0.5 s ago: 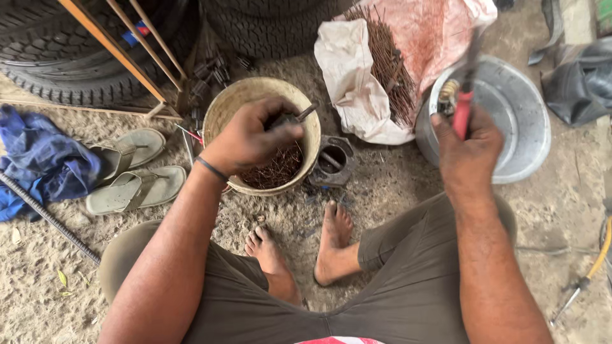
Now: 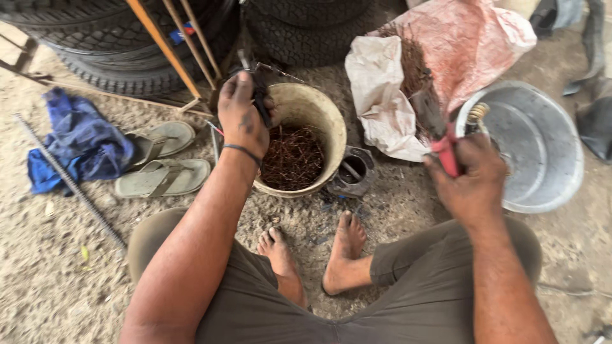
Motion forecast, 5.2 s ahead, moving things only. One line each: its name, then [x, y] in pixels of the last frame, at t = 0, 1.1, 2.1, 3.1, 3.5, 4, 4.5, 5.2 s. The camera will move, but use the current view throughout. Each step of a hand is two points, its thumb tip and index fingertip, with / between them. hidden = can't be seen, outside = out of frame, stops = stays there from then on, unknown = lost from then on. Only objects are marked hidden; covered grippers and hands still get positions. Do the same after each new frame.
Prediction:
red-handled pliers: [441, 141] [350, 161] [359, 145] [372, 141] [363, 159] [395, 141] [416, 142] [402, 138]
dark motor armature with shaft: [256, 91] [272, 103] [295, 107] [312, 125] [277, 83] [265, 75] [243, 77] [232, 74]
left hand: [240, 75]/[248, 76] [278, 88]/[277, 88] [286, 91]/[296, 96] [324, 126]/[320, 111] [268, 84]/[266, 68] [252, 64]/[271, 71] [259, 79]/[244, 75] [225, 51]/[237, 49]
right hand: [438, 156]/[451, 154] [366, 185]/[365, 170] [367, 177]/[372, 154] [373, 173]/[378, 151] [370, 183]/[376, 169] [396, 170]/[405, 155] [406, 169]/[414, 155] [399, 171]/[405, 153]

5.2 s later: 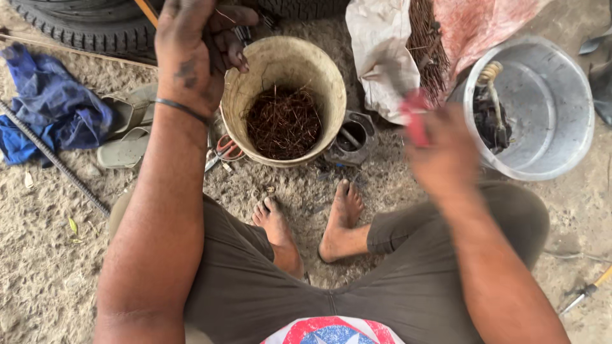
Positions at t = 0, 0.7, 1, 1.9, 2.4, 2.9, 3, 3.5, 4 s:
red-handled pliers: [411, 103] [368, 146] [375, 116] [358, 114] [361, 120] [357, 133] [357, 132] [387, 127] [373, 120]
dark motor armature with shaft: [212, 24] [287, 68] [300, 59] [302, 71] [298, 71] [296, 74] [301, 75] [243, 62] [222, 46]
left hand: outside [293, 54]/[296, 62] [290, 47]/[315, 44] [292, 46]/[300, 62] [283, 45]/[297, 65] [286, 46]/[296, 54] [303, 52]/[307, 61] [216, 28]/[246, 40] [206, 24]/[217, 23]
right hand: [407, 141]/[415, 120] [380, 170]/[382, 145] [379, 152]/[385, 125] [367, 150]/[383, 136] [369, 155]/[384, 140] [362, 164]/[382, 154] [367, 155]/[385, 142] [389, 157]/[397, 138] [383, 154]/[391, 136]

